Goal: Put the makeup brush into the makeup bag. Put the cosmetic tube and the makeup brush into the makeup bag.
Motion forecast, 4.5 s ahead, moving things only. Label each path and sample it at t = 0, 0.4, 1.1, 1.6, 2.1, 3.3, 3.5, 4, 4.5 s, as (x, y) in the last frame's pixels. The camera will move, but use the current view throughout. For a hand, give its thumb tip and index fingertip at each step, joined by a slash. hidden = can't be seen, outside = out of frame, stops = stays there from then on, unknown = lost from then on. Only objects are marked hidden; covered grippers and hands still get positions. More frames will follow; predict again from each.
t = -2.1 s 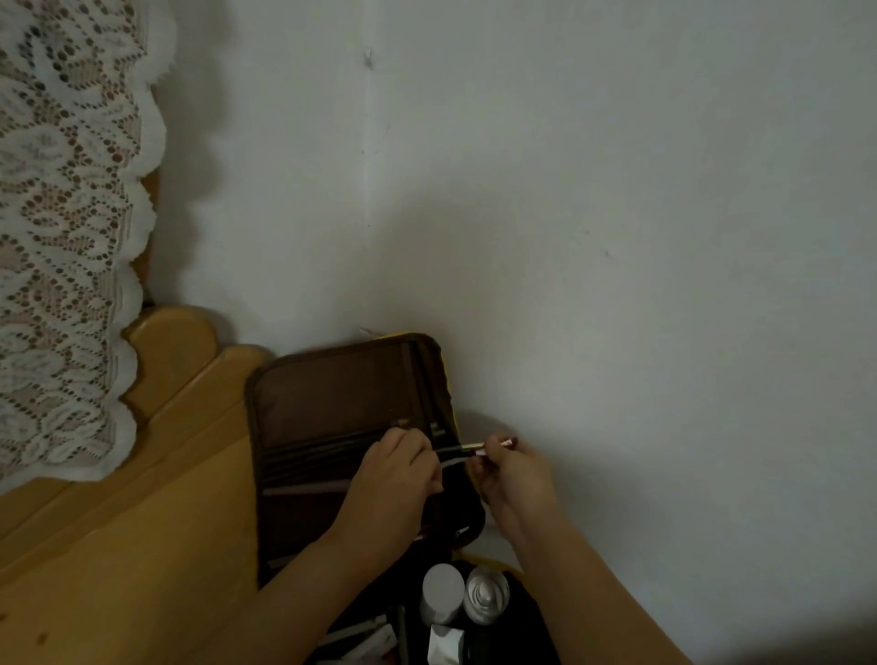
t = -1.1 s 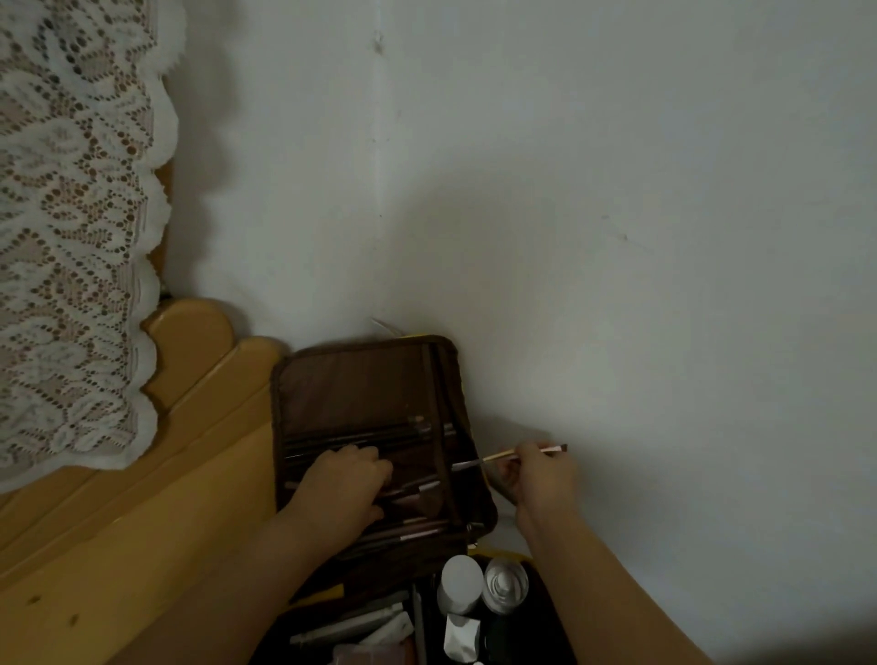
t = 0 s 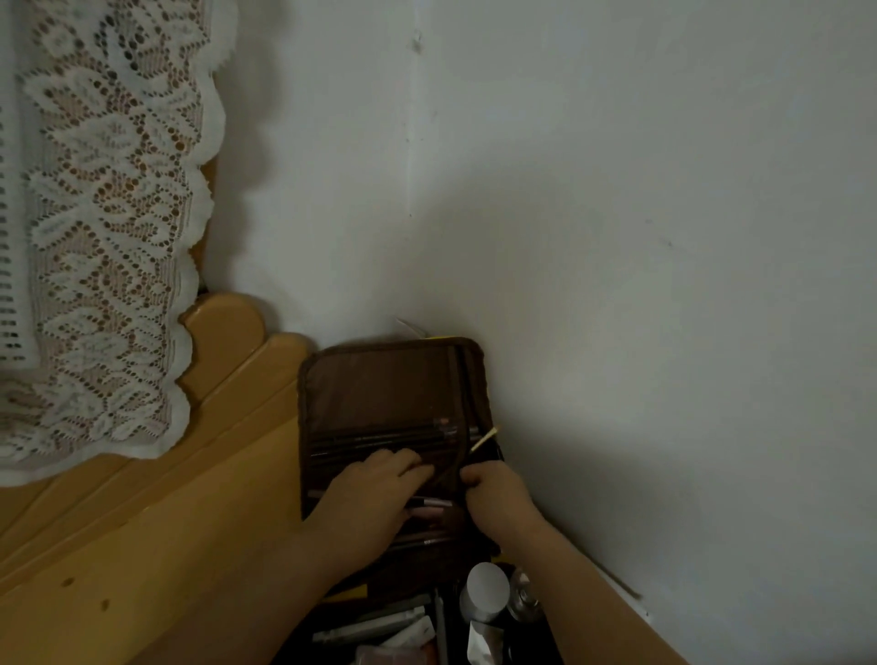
yellow and blue makeup bag: (430, 601) (450, 615) stops
slim white makeup brush: (428, 502) (428, 502) (428, 502) (428, 458) (400, 471) stops
thin dark brush with gold ferrule: (473, 450) (469, 453) (425, 491) (418, 502) stops
large pink makeup brush: (414, 513) (414, 513) (414, 513) (428, 468) (399, 480) stops
left hand: (401, 564)/(426, 504) (408, 558)/(430, 527) (410, 528)/(414, 469) (412, 540)/(409, 465) (407, 511)/(399, 493) unknown
right hand: (474, 492)/(449, 491) (500, 438)/(492, 422) (456, 471)/(454, 481) (452, 470)/(466, 452) (484, 482)/(483, 460) outside outside unknown

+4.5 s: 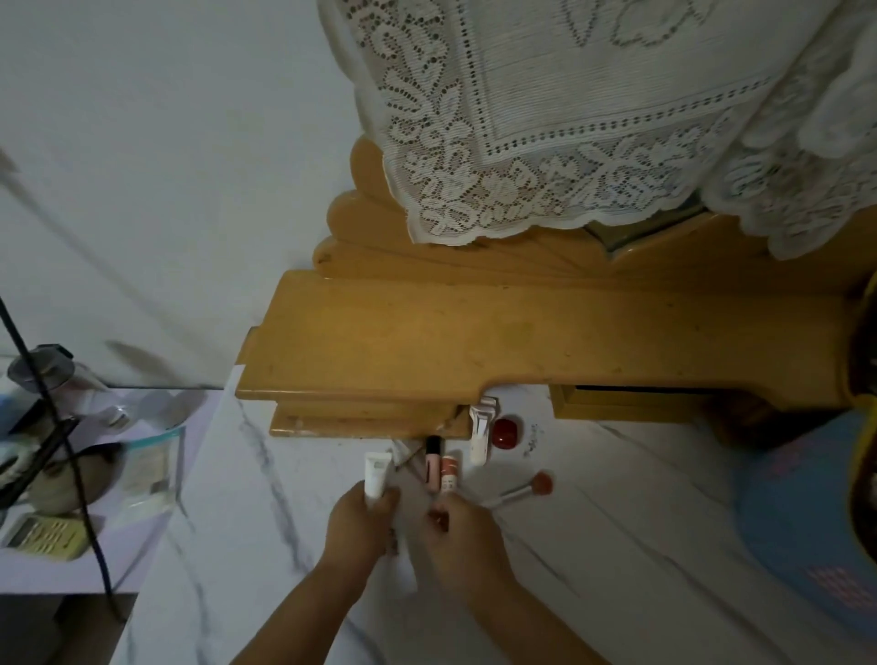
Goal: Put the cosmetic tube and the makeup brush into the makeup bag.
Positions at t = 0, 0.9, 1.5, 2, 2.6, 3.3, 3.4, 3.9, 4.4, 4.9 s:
white cosmetic tube: (375, 487) (410, 463) (745, 473) (852, 447) (860, 377) outside outside outside outside outside
long flat pale pink packet: (403, 542) (421, 486) (697, 494) (789, 460) (809, 404) outside (876, 419) outside outside outside
pink lip gloss with black cap: (433, 463) (463, 462) (808, 534) outside outside outside outside outside outside outside
coral and white lip tint tube: (449, 477) (485, 493) outside outside (868, 475) outside stops
left hand: (392, 486)/(396, 498) (452, 466)/(446, 480) (830, 499)/(804, 512) outside outside outside outside outside outside outside
right hand: (421, 506)/(420, 500) (450, 472)/(447, 472) outside/(876, 551) outside (862, 440)/(871, 446) outside outside outside outside outside

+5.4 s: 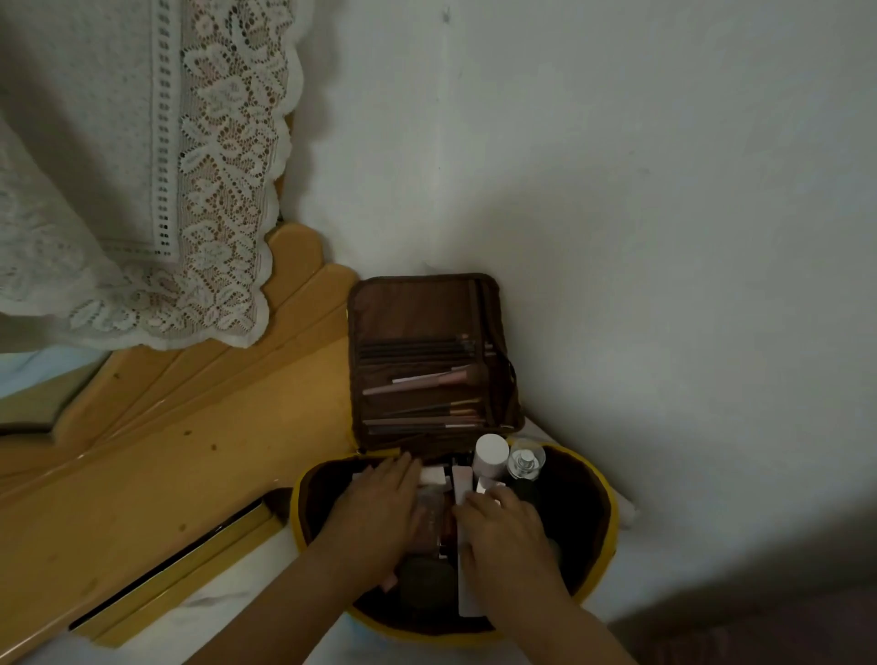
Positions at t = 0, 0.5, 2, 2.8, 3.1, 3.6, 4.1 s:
white cosmetic tube: (418, 476) (400, 478) stops
long flat pale pink packet: (466, 537) (462, 517) hidden (466, 513) stops
white-handled blush brush: hidden hidden outside outside (352, 636) (549, 484) (549, 472)
small round red jar: outside outside outside outside (259, 648) (530, 560) (510, 564)
left hand: (416, 518)/(399, 510) (421, 569)/(408, 491) outside outside (248, 651)/(272, 599) (536, 567)/(547, 521) (536, 561)/(528, 556)
right hand: (455, 532)/(445, 495) (450, 538)/(424, 477) outside outside (370, 631)/(339, 640) (565, 480)/(554, 478) (560, 456)/(552, 450)

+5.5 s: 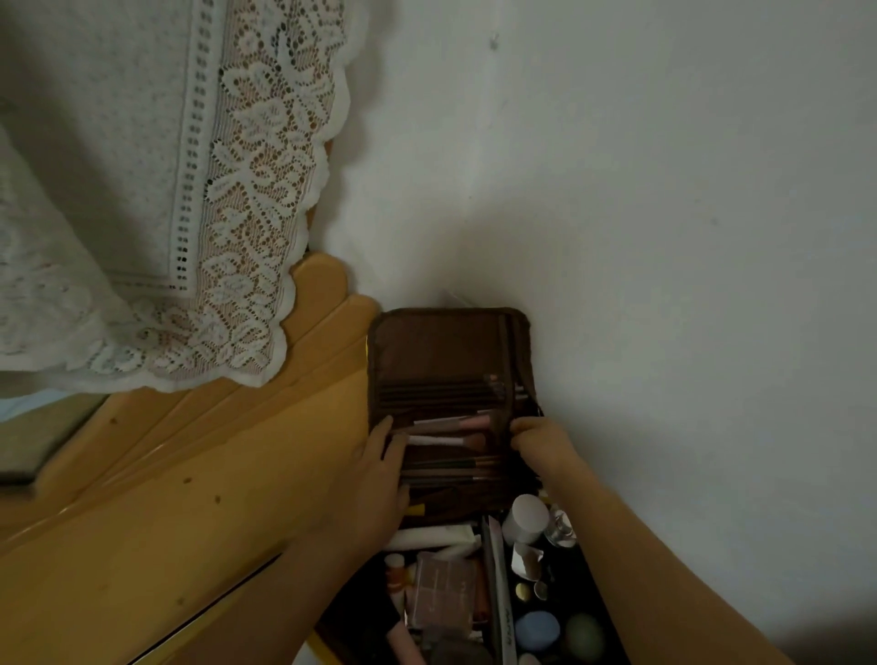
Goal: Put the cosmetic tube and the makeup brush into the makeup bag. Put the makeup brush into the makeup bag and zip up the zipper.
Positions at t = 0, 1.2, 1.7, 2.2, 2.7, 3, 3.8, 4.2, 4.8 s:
white eyelash curler: outside outside outside outside outside outside outside (465, 579) (474, 573)
thin purple brush with gold ferrule: outside outside outside outside outside outside outside (383, 586) (492, 523)
left hand: (406, 470)/(409, 417) outside outside outside outside outside outside (364, 612)/(381, 603) (472, 529)/(491, 533)
right hand: (519, 445)/(496, 433) outside outside outside outside outside outside (454, 566)/(474, 562) (535, 492)/(510, 490)

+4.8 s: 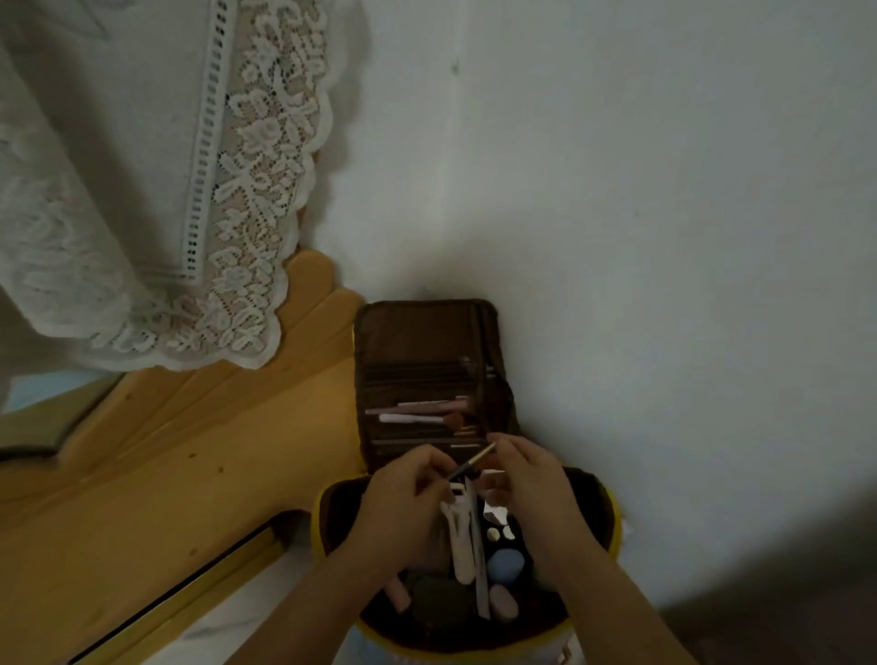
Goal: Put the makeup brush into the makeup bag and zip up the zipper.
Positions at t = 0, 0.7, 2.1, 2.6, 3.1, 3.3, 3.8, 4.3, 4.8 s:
yellow and blue makeup bag: (463, 555) (463, 555) (463, 555) (431, 538) (425, 532) (426, 526) (427, 516) (439, 501) (444, 500)
thin purple brush with gold ferrule: (462, 469) (509, 384) (445, 406) stops
left hand: (445, 474)/(459, 473) (391, 384)/(363, 366) (438, 394)/(416, 402) (481, 413)/(473, 414) (505, 411)/(497, 424) (509, 403)/(496, 414) (496, 365)/(489, 375) (486, 333)/(471, 330) (478, 331)/(471, 335)
right hand: (498, 442)/(477, 442) (541, 369)/(540, 368) (499, 445)/(495, 436) (509, 419)/(504, 418) (517, 385)/(506, 384) (509, 357)/(503, 361) (502, 332)/(498, 335) (488, 322)/(484, 326) (485, 293)/(479, 297)

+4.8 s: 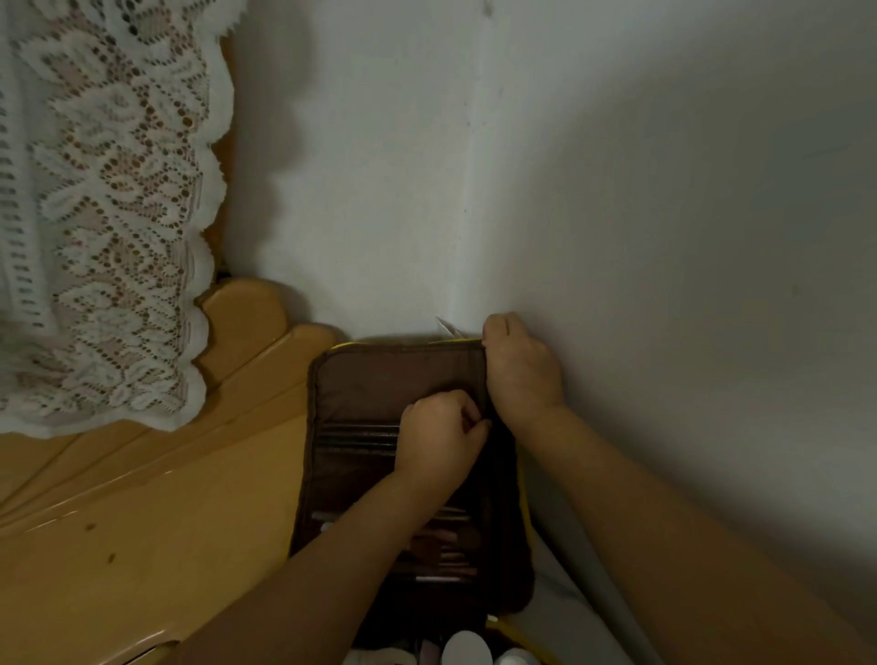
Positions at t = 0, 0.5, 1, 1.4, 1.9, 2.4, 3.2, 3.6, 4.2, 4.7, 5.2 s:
yellow and blue makeup bag: (408, 633) outside outside outside outside outside outside outside outside outside outside
left hand: (484, 409)/(476, 411) (332, 434)/(299, 415) (285, 466)/(288, 456) (173, 566)/(203, 590) outside/(208, 618) outside outside outside outside outside outside
right hand: (504, 353)/(495, 356) (506, 470)/(516, 479) (539, 516)/(531, 512) outside outside outside outside/(431, 647) outside outside outside outside

